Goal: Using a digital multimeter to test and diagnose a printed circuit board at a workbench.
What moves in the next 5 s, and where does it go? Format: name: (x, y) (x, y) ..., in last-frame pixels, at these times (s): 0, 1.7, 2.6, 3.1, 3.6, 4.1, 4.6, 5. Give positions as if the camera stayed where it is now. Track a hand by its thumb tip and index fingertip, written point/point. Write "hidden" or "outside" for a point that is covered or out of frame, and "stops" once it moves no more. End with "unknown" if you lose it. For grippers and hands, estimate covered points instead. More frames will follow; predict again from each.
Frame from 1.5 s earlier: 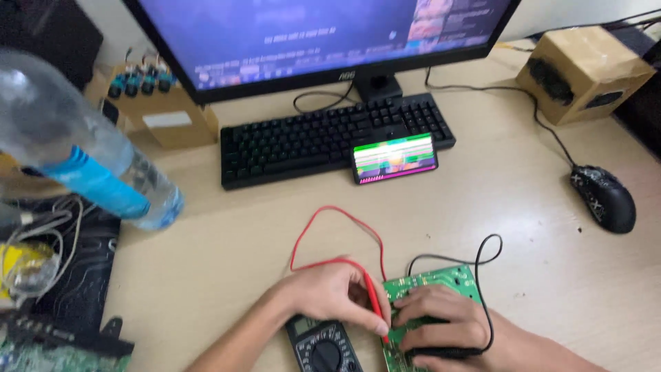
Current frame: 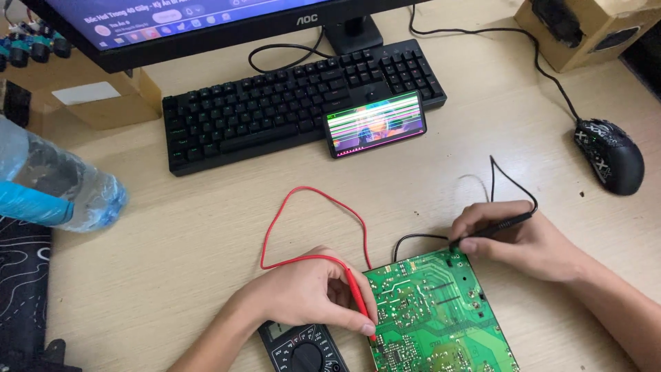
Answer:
black multimeter probe: (494, 228) (489, 227) (493, 228) (493, 232) (461, 246) (457, 254) stops
right hand: (462, 246)/(454, 243) (456, 244)/(454, 249) (458, 243)/(454, 251) (457, 246)/(453, 252) (452, 256)/(435, 252) (452, 267)/(430, 260) stops

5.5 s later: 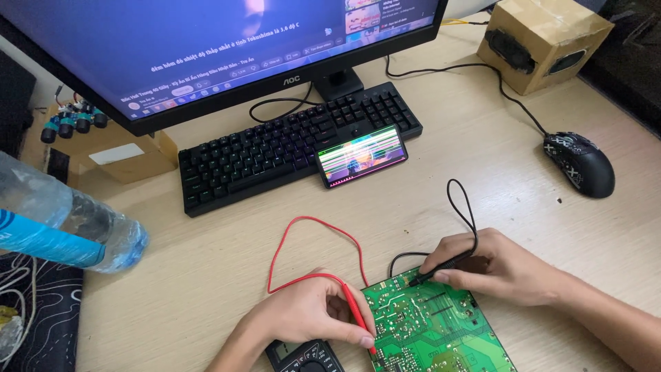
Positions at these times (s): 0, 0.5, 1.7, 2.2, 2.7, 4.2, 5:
red multimeter probe: (355, 311) (356, 313) (355, 311) (357, 311) (357, 312) (353, 304) (354, 298)
black multimeter probe: (444, 267) (444, 266) (443, 266) (443, 264) (443, 264) (444, 264) (442, 297)
left hand: (375, 345)/(373, 340) (375, 345)/(373, 341) (373, 344)/(374, 340) (372, 341)/(372, 338) (371, 341)/(373, 338) (370, 334)/(369, 333) (374, 326)/(369, 325)
right hand: (436, 277)/(420, 275) (437, 278)/(422, 276) (436, 277)/(419, 274) (436, 275)/(418, 273) (436, 275)/(419, 274) (439, 275)/(423, 272) (434, 311)/(422, 306)

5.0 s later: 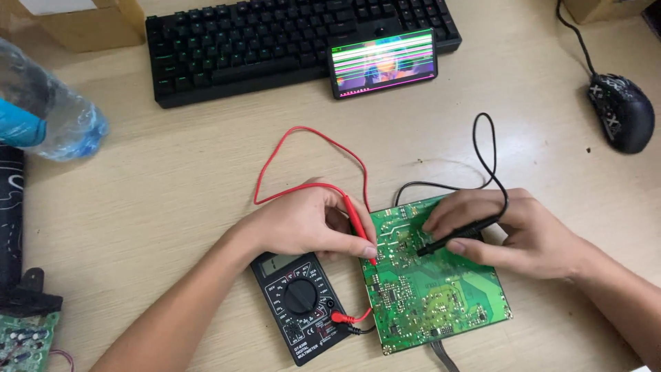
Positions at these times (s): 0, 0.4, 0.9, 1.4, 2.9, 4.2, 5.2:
black multimeter probe: (459, 234) (458, 234) (457, 234) (454, 234) (460, 246) (488, 228) (504, 226)
left hand: (377, 255)/(370, 253) (382, 244)/(383, 240) stops
right hand: (447, 248)/(433, 240) (447, 247)/(432, 241) (446, 248)/(431, 241) (444, 248)/(427, 240) (439, 264)/(427, 251) (467, 240)/(457, 238) (480, 236)/(484, 244)

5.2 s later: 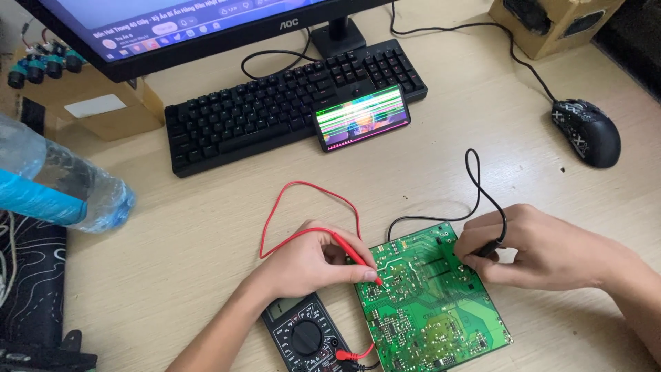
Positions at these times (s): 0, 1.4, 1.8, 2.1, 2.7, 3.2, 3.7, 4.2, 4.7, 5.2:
black multimeter probe: (485, 249) (488, 246) (493, 252) (495, 254) (496, 256) (493, 256) (493, 252) (497, 240) (487, 249) (463, 259)
right hand: (465, 261)/(472, 268) (472, 270)/(463, 267) (478, 274)/(467, 275) (478, 275)/(468, 277) (478, 278)/(469, 278) (476, 278)/(468, 279) (474, 277)/(466, 277) (474, 262)/(461, 255) (470, 270)/(466, 268) (444, 275)/(428, 262)

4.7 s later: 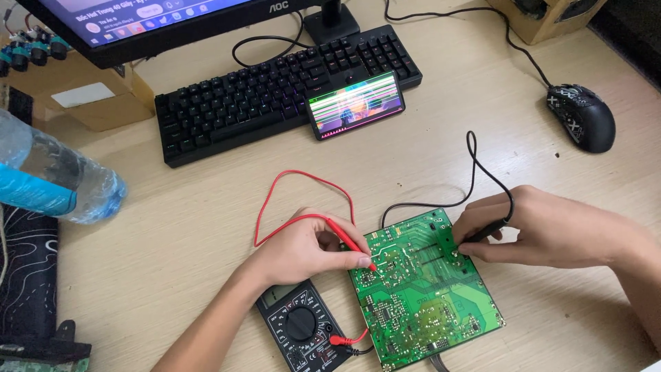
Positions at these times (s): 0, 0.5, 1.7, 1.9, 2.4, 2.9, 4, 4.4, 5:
black multimeter probe: (482, 234) (458, 243) (457, 243) (456, 244) (454, 243) (446, 259) (446, 265) (447, 265) (459, 264)
right hand: (465, 255)/(461, 253) (439, 259)/(423, 248) (436, 259)/(422, 248) (435, 259)/(420, 246) (435, 256)/(418, 243) (426, 272)/(409, 257) (423, 281)/(406, 266) (424, 282)/(408, 269) (434, 280)/(429, 278)

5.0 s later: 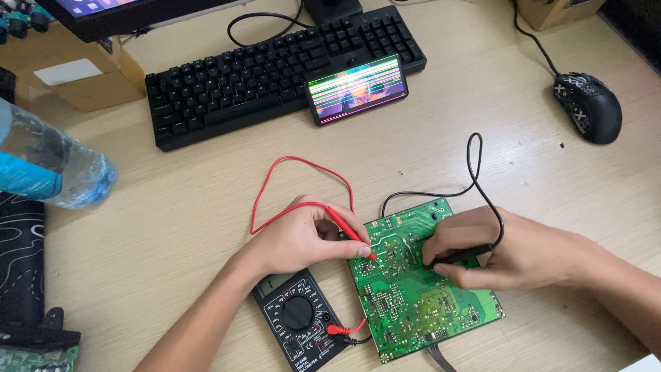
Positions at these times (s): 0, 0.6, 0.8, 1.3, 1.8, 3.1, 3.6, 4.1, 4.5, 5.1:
black multimeter probe: (462, 255) (471, 247) stops
right hand: (436, 271)/(430, 269) (446, 264)/(444, 267) stops

